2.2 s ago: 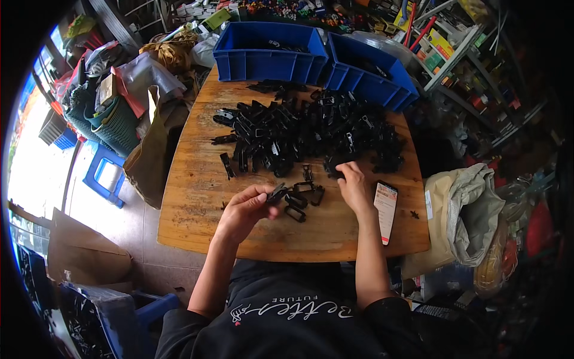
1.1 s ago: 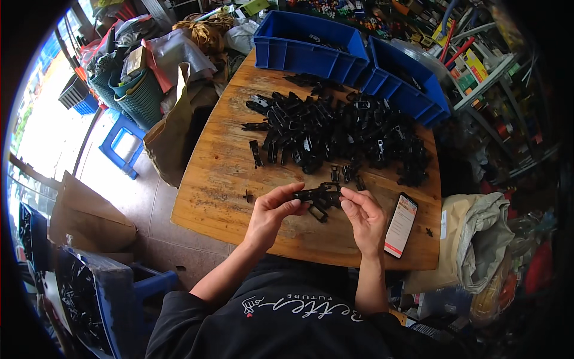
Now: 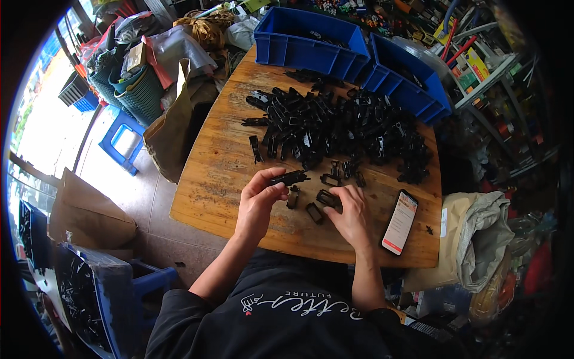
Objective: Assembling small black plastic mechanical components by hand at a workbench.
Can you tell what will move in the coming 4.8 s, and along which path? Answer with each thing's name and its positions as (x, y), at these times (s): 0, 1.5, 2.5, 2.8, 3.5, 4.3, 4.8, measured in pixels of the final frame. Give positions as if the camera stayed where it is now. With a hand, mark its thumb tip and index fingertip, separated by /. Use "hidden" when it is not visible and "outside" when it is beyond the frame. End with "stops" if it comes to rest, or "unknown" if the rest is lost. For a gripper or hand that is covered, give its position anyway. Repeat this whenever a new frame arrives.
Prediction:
black plastic latch body: (290, 178) (314, 185) (296, 193) (281, 189) (283, 191) (285, 192) (278, 186)
black rectangular plastic frame: (328, 199) (325, 183) hidden hidden hidden hidden hidden
black plastic latch body: (256, 149) (256, 149) (256, 149) (256, 149) (246, 158) (311, 190) (310, 184)
left hand: (280, 184)/(282, 170) (306, 195)/(306, 175) (290, 186)/(299, 181) (266, 180)/(275, 178) (241, 162)/(248, 147) (307, 202)/(307, 182) (299, 194)/(301, 177)
right hand: (330, 206)/(334, 191) (329, 193)/(337, 193) (311, 205)/(308, 205) (296, 206)/(298, 199) (357, 195)/(361, 194) (350, 193)/(348, 189) (344, 192)/(351, 181)

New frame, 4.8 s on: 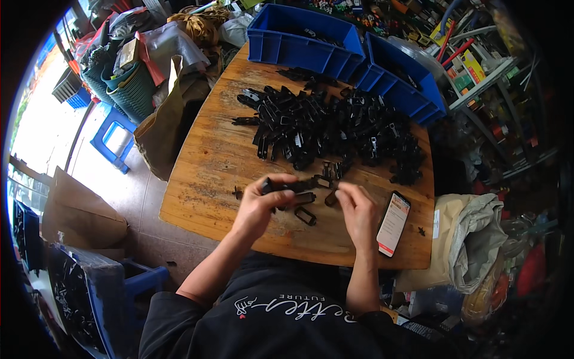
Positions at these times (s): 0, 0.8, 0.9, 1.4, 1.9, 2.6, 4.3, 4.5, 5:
black plastic latch body: (268, 187) (283, 196) (284, 197) (276, 195) (242, 189) (250, 190) stops
black plastic latch body: (300, 185) (307, 193) (307, 194) (300, 196) (253, 184) hidden hidden hidden hidden
black rectangular plastic frame: (332, 197) (317, 201) (317, 202) (308, 198) hidden hidden hidden hidden hidden
left hand: (289, 195)/(291, 178) (302, 207)/(306, 184) (303, 207)/(306, 184) (298, 200)/(296, 187) (234, 170)/(244, 171) (271, 195)/(273, 188) (265, 195)/(268, 184) stops
right hand: (335, 193)/(343, 182) (331, 204)/(320, 204) (329, 205)/(319, 204) (321, 201)/(316, 196) (274, 179)/(272, 169) (322, 196)/(324, 188) (345, 212)/(351, 198) (327, 203)/(334, 191) (321, 203)/(327, 188)

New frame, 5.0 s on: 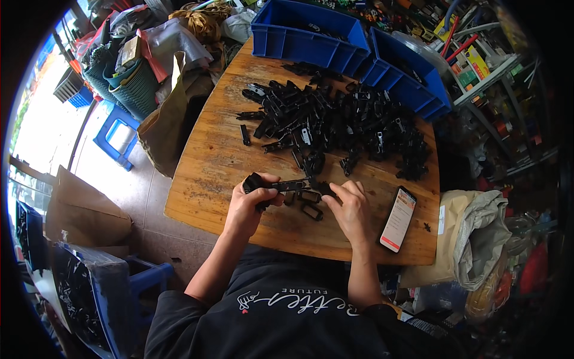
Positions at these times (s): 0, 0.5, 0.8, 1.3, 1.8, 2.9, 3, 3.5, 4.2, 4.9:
black plastic latch body: (253, 184) (264, 187) (276, 195) (282, 202) (277, 191) (275, 186) (276, 185) (282, 189) (332, 183) (419, 170)
black plastic latch body: (291, 185) (297, 186) (302, 196) (305, 198) (306, 201) (298, 200) (301, 201) (305, 203) hidden hidden
black rectangular plastic frame: (325, 189) (321, 198) (313, 207) (314, 204) (311, 205) hidden hidden hidden hidden hidden
left hand: (270, 190)/(275, 180) (285, 196)/(286, 181) (296, 205)/(297, 190) (302, 208)/(301, 192) (298, 197)/(298, 187) (298, 189)/(298, 182) (301, 189)/(296, 177) (304, 195)/(299, 182) (341, 188)/(329, 154) (238, 137)/(240, 130)
right hand: (327, 198)/(333, 183) (330, 204)/(328, 198) (323, 205)/(320, 202) (320, 209)/(320, 203) (320, 208)/(317, 201) (298, 218)/(307, 200) (300, 217)/(311, 190) (301, 211)/(312, 192) (345, 187)/(318, 162) (407, 160)/(411, 152)

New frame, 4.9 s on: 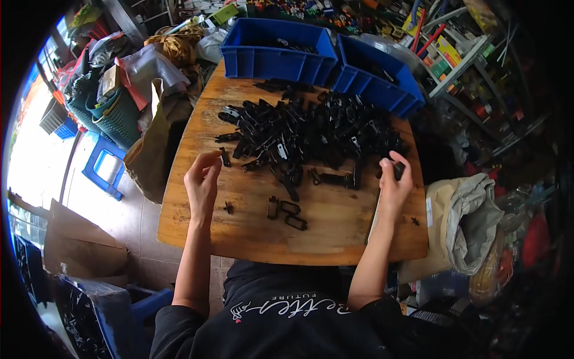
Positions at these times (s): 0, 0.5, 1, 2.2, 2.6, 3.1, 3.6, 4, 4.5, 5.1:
black plastic latch body: (397, 170) (355, 175) (367, 153) hidden hidden hidden hidden hidden hidden hidden
black rectangular plastic frame: (296, 223) (296, 223) (296, 223) (296, 223) (296, 223) (296, 223) (296, 223) (298, 223) (303, 210) (292, 209)
black plastic latch body: hidden hidden hidden (266, 190) (278, 194) (287, 199) (289, 202) (271, 188) (293, 209) (284, 204)
small black clip: hidden hidden (336, 181) (343, 182) (310, 195) (297, 196) hidden hidden hidden hidden
left hand: (218, 161)/(220, 154) (221, 172)/(224, 165) (225, 172)/(228, 166) (263, 197)/(263, 181) (268, 198)/(275, 183) (284, 207)/(287, 188) (289, 207)/(291, 187) (260, 194)/(263, 177) (288, 214)/(294, 197) (281, 203)/(280, 192)
right hand: (384, 161)/(388, 153) (346, 175)/(356, 171) (364, 143)/(370, 138) (339, 185)/(348, 180) (316, 197)/(314, 187) (303, 197)/(306, 184) (298, 195)/(306, 175) (299, 228)/(304, 214) (305, 218)/(309, 199) (298, 215)/(296, 211)

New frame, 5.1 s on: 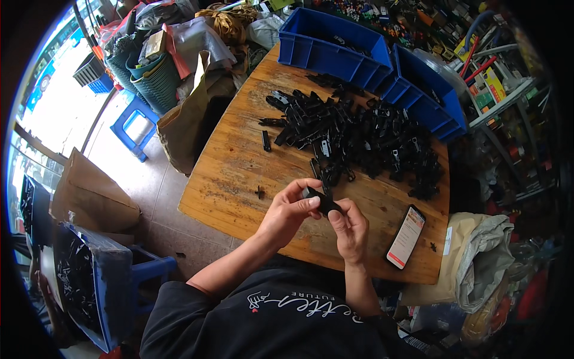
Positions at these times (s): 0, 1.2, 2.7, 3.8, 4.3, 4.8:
black rectangular plastic frame: (322, 205) (322, 205) (335, 201) hidden hidden hidden
black plastic latch body: (318, 199) (293, 189) (287, 197) (286, 141) (289, 147) (273, 196)
black plastic latch body: (266, 141) (314, 188) (314, 193) hidden hidden hidden
black plastic latch body: hidden hidden hidden hidden (299, 141) (303, 176)
left hand: (316, 197)/(317, 186) (316, 197)/(315, 181) (311, 202)/(311, 182) (299, 141)/(297, 136) (295, 152)/(293, 144) (278, 177)/(283, 171)
right hand: (330, 213)/(328, 208) (354, 189)/(355, 186) (339, 200)/(351, 207) (366, 192)/(371, 184) (370, 175)/(372, 168) (364, 180)/(365, 176)

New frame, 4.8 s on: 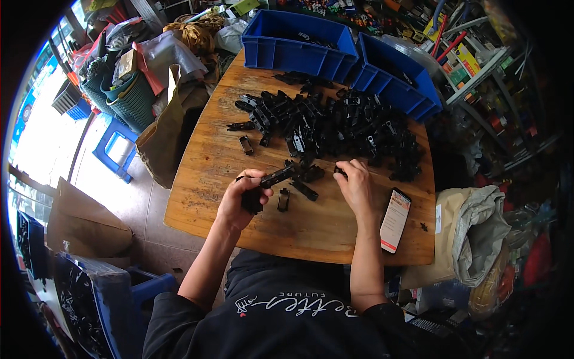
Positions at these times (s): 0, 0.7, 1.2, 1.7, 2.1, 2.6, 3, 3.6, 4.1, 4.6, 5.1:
black plastic latch body: (252, 199) (273, 208) (287, 216) (254, 199) (268, 211) (269, 214) (270, 218) (272, 222) (242, 208) (264, 205) (266, 219)
black plastic latch body: (279, 175) (291, 186) (301, 193) (269, 170) (275, 185) (289, 202) (291, 203) (290, 204) (247, 183) hidden hidden
small black clip: (340, 171) (350, 180) (313, 192) hidden hidden hidden hidden hidden hidden hidden hidden
left hand: (254, 179)/(259, 173) (283, 189)/(279, 182) (298, 197)/(293, 189) (261, 179)/(260, 165) (277, 194)/(277, 175) (298, 208)/(297, 188) (302, 210)/(298, 188) (277, 196)/(282, 189) (238, 182)/(239, 173) (284, 215)/(284, 205) (286, 204)/(280, 197)
right hand: (342, 171)/(343, 166) (363, 170)/(362, 180) (322, 185)/(330, 184) (324, 179)/(321, 165) (319, 196)/(319, 180) (315, 210)/(308, 194) (315, 212)/(308, 196) (298, 210)/(295, 201) (279, 148)/(268, 140) (299, 217)/(299, 211) (338, 170)/(347, 175)

